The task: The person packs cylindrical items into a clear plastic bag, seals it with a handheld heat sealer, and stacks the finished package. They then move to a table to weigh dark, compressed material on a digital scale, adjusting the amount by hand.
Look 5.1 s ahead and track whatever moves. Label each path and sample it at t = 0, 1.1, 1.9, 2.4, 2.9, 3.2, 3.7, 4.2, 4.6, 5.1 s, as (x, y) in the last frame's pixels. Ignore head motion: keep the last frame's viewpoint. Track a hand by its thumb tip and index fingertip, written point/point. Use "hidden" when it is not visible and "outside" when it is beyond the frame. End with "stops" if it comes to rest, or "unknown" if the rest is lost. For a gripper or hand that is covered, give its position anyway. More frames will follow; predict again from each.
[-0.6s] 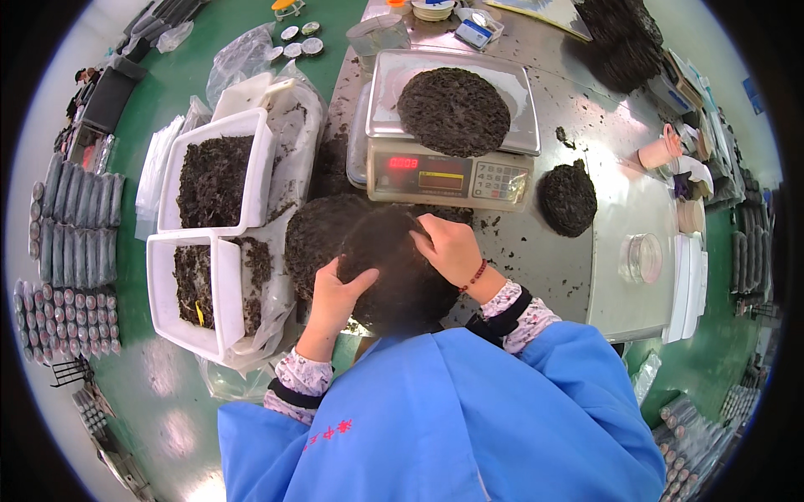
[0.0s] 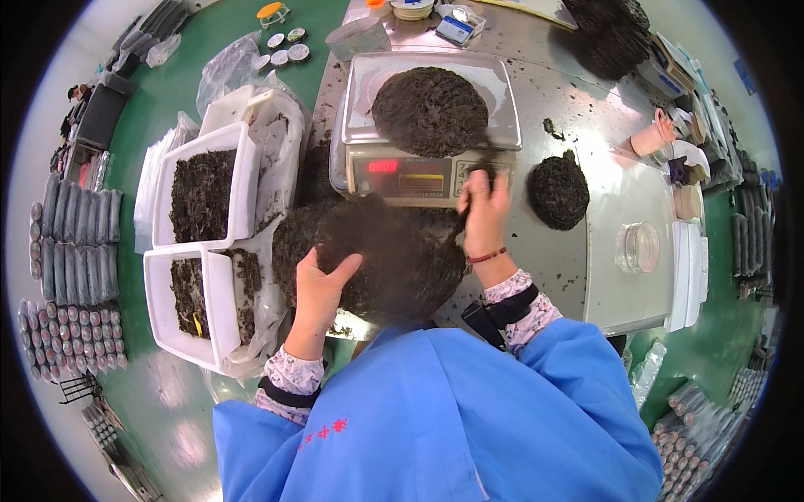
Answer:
round dark seaweed cake: (430, 112) (430, 112) (436, 129) (568, 175) (617, 161) (641, 154) (593, 178) (567, 186) stops
thin dark seaweed sheet: (371, 257) (323, 257) stops
torn scrap of seaweed: (477, 179) (473, 94) hidden hidden hidden hidden hidden hidden hidden hidden
left hand: (356, 258)/(350, 238) (361, 287)/(360, 271) (379, 293)/(379, 277) (405, 285)/(406, 271) (469, 285)/(499, 281) (477, 384)/(550, 384) (479, 328)/(488, 322) (459, 337)/(463, 329) stops
right hand: (478, 171)/(473, 179) (446, 255)/(448, 239) (463, 160)/(447, 132) (573, 215)/(581, 183) (626, 202)/(632, 170) (642, 184)/(644, 157) (609, 195)/(610, 171) (550, 208)/(562, 199) (558, 203)/(564, 196) (565, 209)/(553, 190)

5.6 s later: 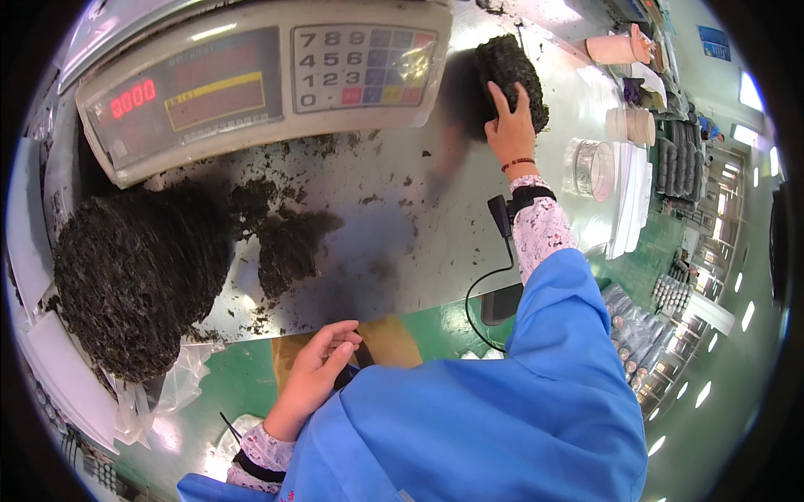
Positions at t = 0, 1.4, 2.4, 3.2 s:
small stack of seaweed cakes: (505, 88) (576, 61) (566, 8) (566, 8)
left hand: (351, 347)/(355, 326) (553, 83)/(524, 79) (377, 286)/(362, 279) (315, 270)/(307, 253)
right hand: (497, 119)/(492, 83) (604, 78)/(599, 76) (507, 167)/(497, 157) (439, 269)/(437, 251)

